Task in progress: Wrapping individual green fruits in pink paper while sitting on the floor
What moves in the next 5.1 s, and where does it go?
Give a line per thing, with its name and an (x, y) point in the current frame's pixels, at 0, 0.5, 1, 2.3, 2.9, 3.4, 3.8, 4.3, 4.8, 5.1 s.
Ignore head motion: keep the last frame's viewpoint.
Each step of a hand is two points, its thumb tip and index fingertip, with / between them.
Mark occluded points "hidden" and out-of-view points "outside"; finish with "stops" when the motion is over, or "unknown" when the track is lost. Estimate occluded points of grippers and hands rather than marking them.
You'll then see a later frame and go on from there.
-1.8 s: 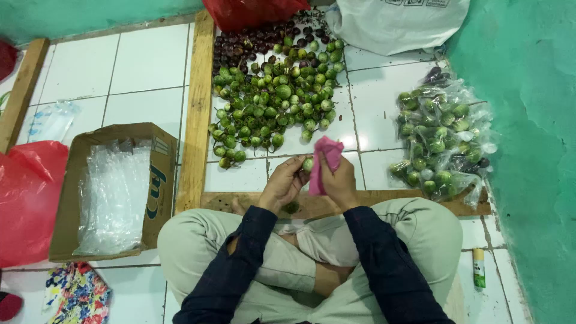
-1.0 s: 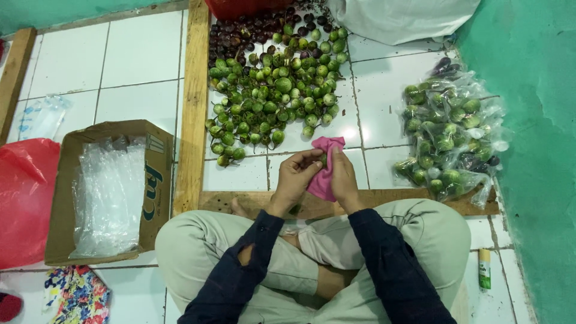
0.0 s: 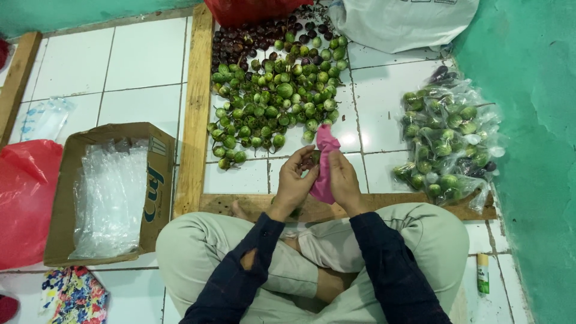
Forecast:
pink cloth: (325, 162) (330, 167) (332, 168) (329, 173) (331, 178) (324, 201) (317, 202) (319, 200) (318, 183) (313, 181)
round green fruit: (315, 157) (321, 159) (324, 161) (327, 165) (308, 182) (298, 190) (290, 196) (282, 202) stops
left hand: (321, 167)/(316, 146) (320, 167)/(319, 149) (326, 170)/(324, 153) (327, 167)/(325, 154) (312, 179)/(311, 172) (294, 193)/(297, 189) (288, 201)/(292, 201) (264, 187)/(260, 179) (134, 207)/(130, 207) (133, 223)/(133, 214)
right hand: (333, 150)/(320, 164) (334, 151)/(323, 155) (333, 149)/(322, 155) (341, 152)/(328, 163) (334, 158)/(331, 171) (313, 188)/(322, 192) (306, 201)/(318, 192) (310, 199)/(320, 185) (316, 184)/(323, 167) (309, 181)/(318, 168)

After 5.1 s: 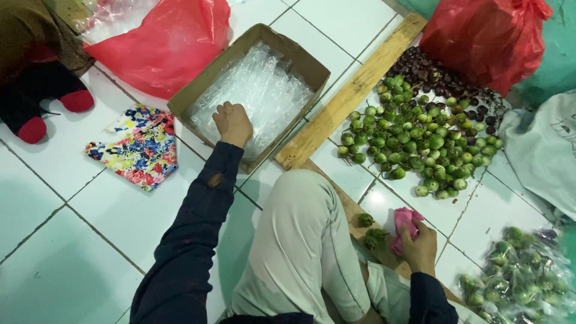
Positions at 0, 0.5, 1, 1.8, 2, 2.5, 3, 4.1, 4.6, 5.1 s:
pink cloth: (404, 227) (409, 237) stops
small clear plastic bag: hidden (294, 100) (429, 148) (449, 213) (457, 219) (448, 211) (435, 205) (440, 232) (442, 221) (433, 220)
round green fruit: (378, 235) (378, 235) (378, 235) (378, 235) (378, 235) (378, 235) (379, 235) (438, 227) hidden hidden
left hand: (239, 128)/(242, 121) (287, 113)/(292, 113) (380, 165)/(383, 153) (455, 206)/(452, 204) (449, 216)/(448, 214) (455, 191)/(454, 188) (443, 182)/(443, 182) (451, 221)/(454, 220) (443, 199)/(443, 196) (445, 200)/(442, 199)
right hand: (403, 225)/(413, 220) (406, 191)/(408, 185) (453, 152)/(445, 146) (454, 224)/(466, 207) (474, 221)/(467, 215) (465, 228)/(460, 219) (389, 235)/(386, 233) (446, 226)/(449, 229) (472, 234)/(457, 230) (377, 240)/(375, 237)

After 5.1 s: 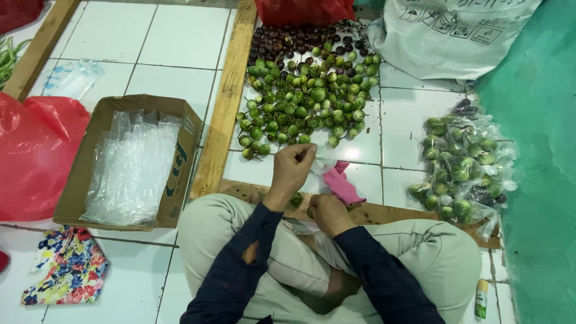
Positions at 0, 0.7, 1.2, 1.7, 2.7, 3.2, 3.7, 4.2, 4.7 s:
small clear plastic bag: (317, 169) (318, 171) (319, 170) (313, 169) (316, 177) (314, 179) (318, 169) (316, 171) (330, 177)
round green fruit: (296, 200) (296, 200) (297, 200) (298, 199) (320, 160) (322, 158) hidden hidden hidden
round green fruit: (311, 212) (320, 160) hidden hidden hidden hidden hidden hidden hidden
left hand: (312, 148)/(314, 147) (312, 150)/(316, 148) (312, 151)/(317, 149) (307, 147)/(311, 143) (309, 151)/(313, 149) (312, 152)/(316, 150) (308, 149)/(312, 146) (311, 152)/(315, 146) (334, 195)/(335, 163)
right hand: (313, 209)/(311, 207) (329, 162)/(328, 158) (327, 163)/(325, 158) (292, 208)/(294, 191) (316, 171)/(322, 157) (324, 168)/(329, 153) (324, 165)/(332, 137) (320, 178)/(320, 162) (328, 171)/(339, 176)

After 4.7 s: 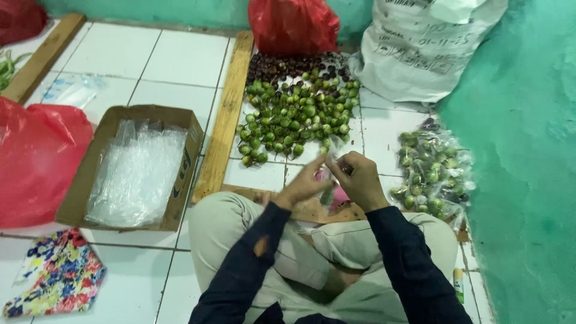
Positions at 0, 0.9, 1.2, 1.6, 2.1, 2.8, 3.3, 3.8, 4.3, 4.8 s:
small clear plastic bag: (329, 171) (349, 212) (355, 216) (405, 170) (360, 166) (344, 167) (374, 166) (454, 192) (460, 179) (462, 172)
left hand: (334, 186)/(333, 160) (357, 220)/(355, 222) (350, 227)/(348, 216) (391, 176)/(399, 168) (359, 161)/(365, 149) (337, 168)/(337, 163) (364, 157)/(360, 150) (454, 193)/(441, 177) (458, 182)/(451, 166) (462, 179)/(457, 153)
right hand: (328, 165)/(337, 169) (362, 206)/(356, 203) (365, 208)/(368, 221) (379, 194)/(367, 191) (361, 158)/(356, 154) (340, 174)/(340, 161) (370, 155)/(369, 151) (464, 186)/(464, 179) (461, 184)/(464, 182) (450, 186)/(462, 181)

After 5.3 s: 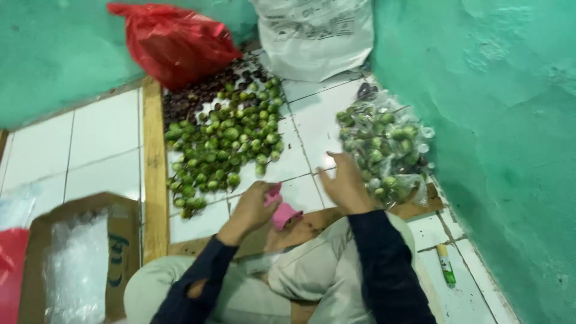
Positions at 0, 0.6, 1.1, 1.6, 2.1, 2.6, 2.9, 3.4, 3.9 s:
pink cloth: (281, 207) (263, 192) (251, 190) (270, 197) (254, 190) (287, 192) (284, 192) (292, 179) (279, 161)
left hand: (279, 201)/(277, 187) (249, 209)/(243, 209) (248, 198)/(246, 196) (259, 208)/(260, 197) (260, 201)/(258, 195) (256, 190)/(260, 186) (265, 151)/(264, 148) (285, 132)/(278, 126) (279, 166)/(281, 159)
right hand: (320, 170)/(327, 152) (269, 198)/(263, 191) (254, 201)/(257, 182) (279, 197)/(267, 183) (249, 187)/(253, 181) (278, 182)/(281, 178) (282, 173)/(283, 175) (298, 154)/(293, 155) (270, 167)/(275, 152)

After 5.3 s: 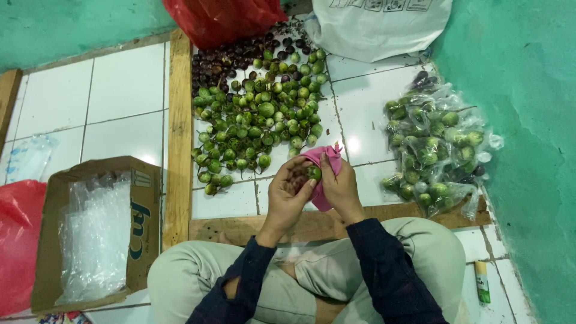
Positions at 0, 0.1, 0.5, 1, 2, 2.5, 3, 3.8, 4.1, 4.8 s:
pink cloth: (325, 171) (321, 171) (315, 170) (315, 167) (321, 164) (314, 165) (310, 168) (314, 168) (316, 168) (307, 168)
round green fruit: (314, 173) (309, 169) (292, 164) (302, 166) (312, 170) hidden hidden (304, 164) (307, 171) hidden
left hand: (315, 181)/(305, 158) (310, 177)/(302, 158) (292, 167)/(286, 149) (302, 173)/(297, 153) (312, 175)/(307, 162) (317, 181)/(311, 165) (315, 182)/(311, 164) (305, 171)/(300, 153) (306, 174)/(304, 159) (304, 171)/(303, 154)
right hand: (322, 157)/(320, 173) (318, 158)/(315, 165) (334, 152)/(310, 163) (318, 160)/(335, 148) (331, 163)/(319, 172) (321, 160)/(311, 174) (315, 159)/(303, 167) (307, 160)/(301, 167) (323, 157)/(315, 171) (308, 165)/(306, 168)

